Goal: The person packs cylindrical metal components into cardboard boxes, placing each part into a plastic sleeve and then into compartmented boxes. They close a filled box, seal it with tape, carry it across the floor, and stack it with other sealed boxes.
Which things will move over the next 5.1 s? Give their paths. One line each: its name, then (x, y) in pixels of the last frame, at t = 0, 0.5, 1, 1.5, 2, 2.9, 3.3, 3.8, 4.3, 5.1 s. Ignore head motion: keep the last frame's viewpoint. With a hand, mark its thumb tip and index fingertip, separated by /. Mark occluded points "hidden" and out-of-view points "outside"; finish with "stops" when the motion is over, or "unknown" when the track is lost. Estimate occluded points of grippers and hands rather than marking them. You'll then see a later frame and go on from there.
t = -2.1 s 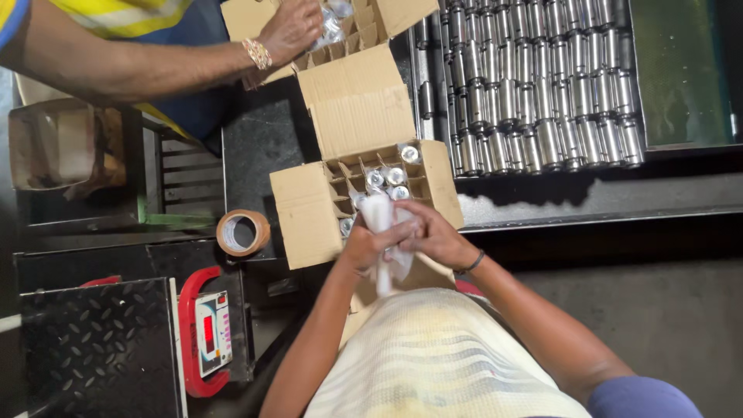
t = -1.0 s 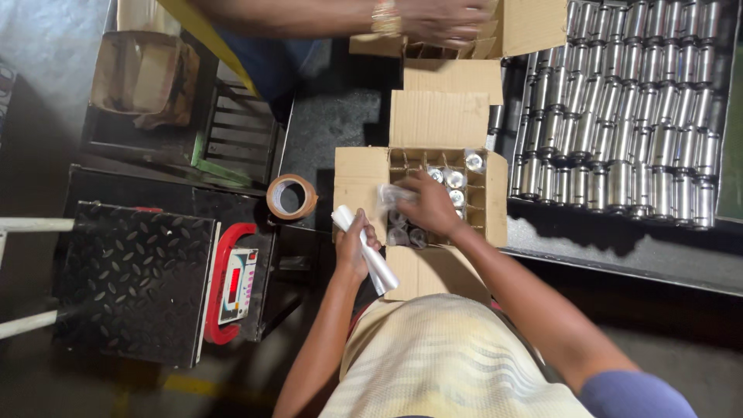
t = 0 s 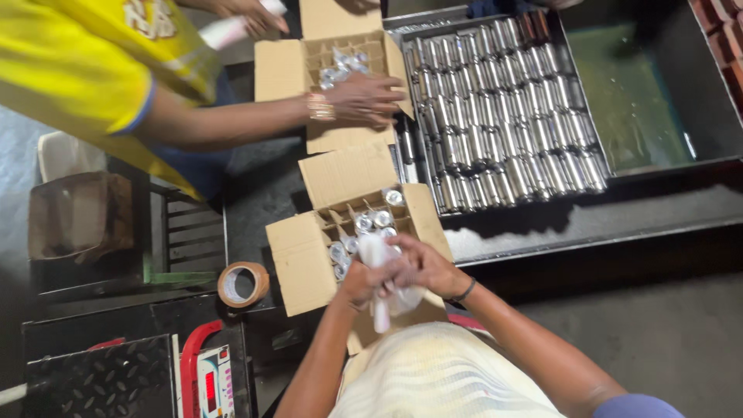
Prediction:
bundle of white plastic sleeves: (376, 276) (370, 246) (350, 287) (346, 309) (347, 293) (336, 315) (337, 301) (371, 249) (360, 250) (338, 316)
shiny metal cylinder: hidden (478, 193) (384, 262) (347, 218) (343, 216) (363, 200) hidden hidden hidden hidden
clear plastic sleeve: (402, 290) (391, 245) (388, 275) (345, 218) (340, 217) (363, 202) hidden hidden hidden hidden
shiny metal cylinder: hidden hidden hidden hidden hidden hidden hidden (490, 185) (494, 185) (332, 233)
clear plastic sleeve: hidden hidden hidden hidden hidden hidden hidden (390, 254) (389, 240) (337, 234)
left hand: (397, 261)/(391, 257) (384, 240)/(378, 240) (344, 253)/(349, 261) (339, 284)/(349, 277) (342, 268)/(354, 261) (329, 292)/(341, 282) (338, 275)/(341, 266) (381, 250)/(377, 245) (378, 244)/(370, 244) (326, 280)/(328, 291)
right hand: (402, 275)/(389, 240) (491, 204)/(485, 216) (393, 260)/(389, 256) (355, 233)/(355, 210) (346, 221)/(332, 202) (355, 205)/(350, 196) (358, 239)/(356, 229) (394, 264)/(392, 236) (487, 200)/(495, 211) (328, 232)/(326, 217)

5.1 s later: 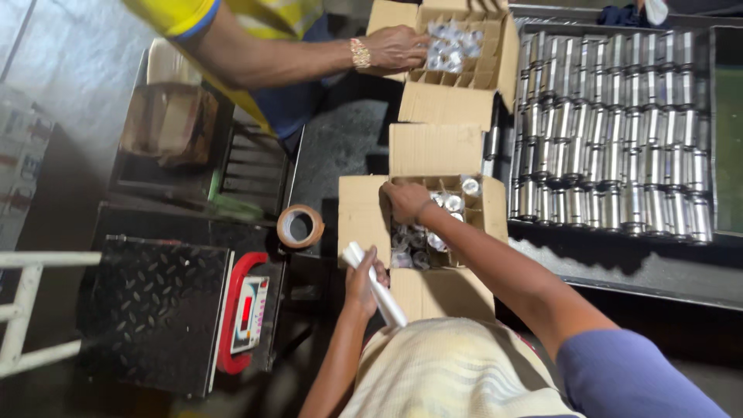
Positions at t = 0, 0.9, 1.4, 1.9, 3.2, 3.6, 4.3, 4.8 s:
bundle of white plastic sleeves: (375, 286) (431, 231) (406, 230) (419, 250) (372, 280) (382, 288) (354, 294) (343, 281)
shiny metal cylinder: hidden hidden (557, 159) (452, 229) (427, 252) (414, 188) (387, 194) (385, 192)
clear plastic sleeve: hidden (448, 233) (436, 216) (413, 227) (415, 257) (405, 188) (389, 194) hidden
left hand: (373, 249)/(372, 260) (453, 242)/(438, 241) (425, 230)/(415, 227) (433, 249)/(427, 237) (372, 247)/(373, 250) (384, 264)/(391, 260) (354, 267)/(361, 268) (343, 259)/(350, 258)
right hand: (387, 204)/(388, 189) (450, 254)/(445, 227) (542, 167)/(559, 183) (459, 241)/(463, 236) (425, 264)/(423, 243) (406, 211)/(414, 162) (379, 196)/(382, 189) (364, 193)/(377, 175)

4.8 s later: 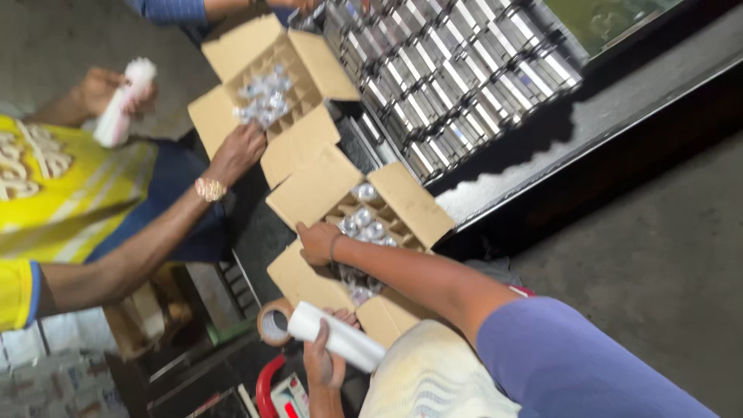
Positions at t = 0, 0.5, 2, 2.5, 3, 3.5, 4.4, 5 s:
bundle of white plastic sleeves: (337, 338) (351, 325) (350, 317) (362, 299) (390, 268) (358, 252) (382, 279) (363, 251)
cardboard box with dividers: (367, 240) (362, 244) (364, 245) (374, 222) (368, 217) stops
shiny metal cylinder: (319, 238) (314, 239) (317, 236) (334, 206) (328, 203) stops
shiny metal cylinder: hidden hidden hidden hidden (474, 124) (472, 119) (390, 231) (388, 179)
clear plastic sleeve: hidden hidden hidden hidden (418, 234) (377, 231) (392, 235) (392, 181)
left hand: (322, 321)/(329, 313) (337, 306)/(344, 305) (351, 290)/(337, 279) (355, 267)/(345, 262) (390, 238)/(391, 234) (372, 243)/(367, 252) (363, 247)/(373, 252) (384, 206)/(354, 184)
right hand: (303, 252)/(303, 229) (430, 253)/(434, 218) (446, 260)/(428, 247) (432, 234)/(428, 216) (409, 222)/(417, 222) (441, 137)/(454, 108) (409, 234)/(397, 214) (406, 182)/(407, 173)

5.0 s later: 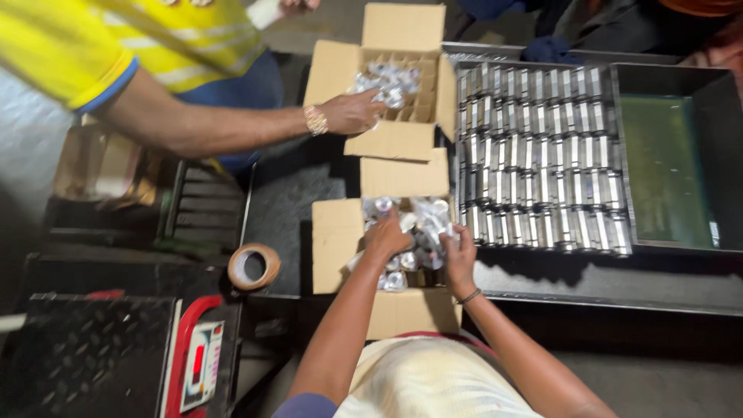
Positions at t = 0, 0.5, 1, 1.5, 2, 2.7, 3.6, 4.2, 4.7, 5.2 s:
bundle of white plastic sleeves: (359, 260) (353, 270) (355, 259) (365, 273) (348, 312) (347, 317) (398, 254) (370, 257) (382, 259) (364, 274)
shiny metal cylinder: (437, 223) (388, 213) (403, 207) (397, 207) (378, 202) (377, 204) hidden hidden hidden hidden
clear plastic sleeve: (431, 224) (385, 216) (400, 205) (397, 210) (379, 204) hidden hidden hidden hidden hidden
shiny metal cylinder: hidden hidden hidden hidden hidden hidden hidden (485, 185) (487, 189) (479, 298)
clear plastic sleeve: hidden hidden hidden hidden hidden hidden (411, 262) (400, 247) (415, 253) (394, 267)
left hand: (404, 237)/(390, 203) (389, 258)/(375, 227) (393, 252)/(386, 222) (394, 253)/(384, 244) (348, 277)/(347, 273) (347, 284)/(346, 280) (405, 257)/(398, 253) (390, 252)/(380, 255) (401, 256)/(392, 258) (384, 267)/(375, 275)
right hand: (443, 234)/(446, 228) (384, 215)/(390, 199) (398, 207)/(405, 192) (378, 213)/(376, 208) (376, 200)/(378, 196) (383, 206)/(372, 196) (408, 275)/(402, 254) (471, 188)/(486, 187) (465, 198)/(490, 193) (488, 287)/(491, 305)

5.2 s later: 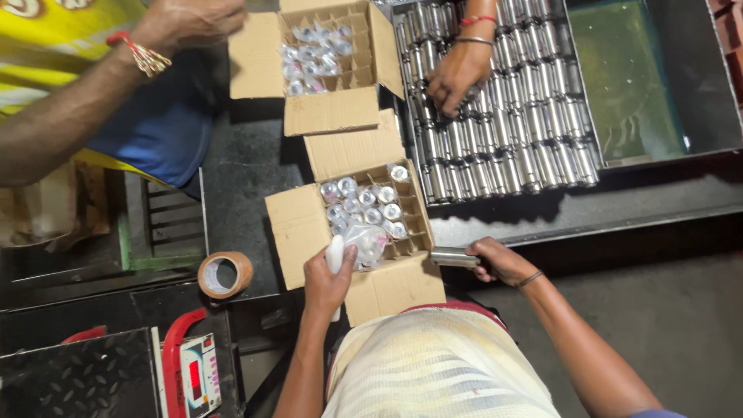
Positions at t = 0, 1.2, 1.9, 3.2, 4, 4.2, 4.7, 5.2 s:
bundle of white plastic sleeves: (336, 258) (363, 248) (364, 249) (347, 254) (358, 230) (340, 264) (341, 289) (347, 267)
shiny metal cylinder: (455, 257) (472, 246) (458, 239) stops
shiny metal cylinder: hidden hidden (529, 169) (363, 195) (376, 199) (381, 227) (366, 176) hidden
clear plastic sleeve: (365, 244) (384, 234) (388, 234) (336, 191) (371, 195) (368, 226) (360, 180) hidden
left hand: (354, 246)/(347, 256) (382, 242)/(377, 240) (383, 243)/(378, 244) (350, 220)/(351, 223) (350, 197)/(348, 198) (351, 231)/(349, 231) (338, 251)/(336, 259) (340, 243)/(342, 234)
right hand: (467, 240)/(473, 257) (481, 231)/(485, 250) (515, 188)/(544, 169) (370, 200)/(368, 185) (385, 200)/(368, 197) (391, 225)/(382, 217) (366, 181)/(370, 169) (366, 233)/(367, 220)

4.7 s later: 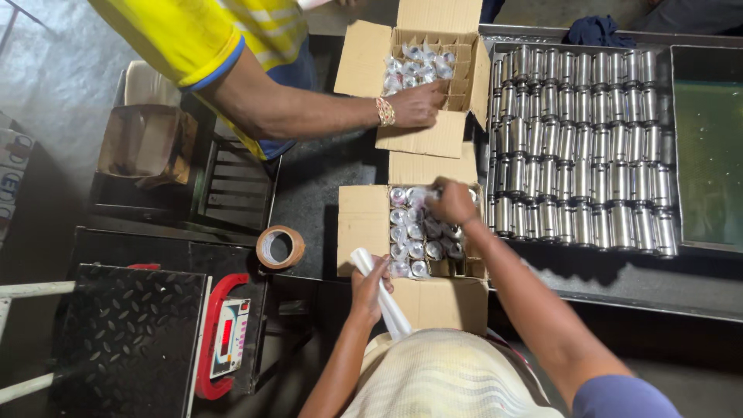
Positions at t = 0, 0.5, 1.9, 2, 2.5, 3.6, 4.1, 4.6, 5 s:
bundle of white plastic sleeves: (381, 295) (392, 276) (430, 273) (414, 282) (386, 300) (425, 250) (438, 254) (404, 293) (411, 294)
clear plastic sleeve: hidden hidden (448, 274) (453, 285) (433, 269) hidden hidden hidden hidden
shiny metal cylinder: hidden hidden hidden hidden (533, 224) (533, 224) (488, 269) (453, 274) (457, 262)
clear plastic sleeve: hidden hidden hidden hidden hidden (447, 252) (462, 248) (438, 274) (451, 266)
left hand: (387, 258)/(382, 265) (391, 251)/(395, 243) (447, 264)/(448, 258) (428, 257)/(430, 254) (395, 263)/(391, 272) (441, 256)/(431, 255) (458, 262)/(456, 262) (419, 257)/(416, 264) (421, 276)/(426, 274)
right hand: (429, 200)/(434, 190) (421, 248)/(423, 236) (467, 271)/(460, 261) (460, 275)/(448, 270) (427, 277)/(434, 265) (514, 251)/(539, 236) (513, 275)/(501, 275) (465, 283)/(463, 262) (452, 268)/(466, 257)

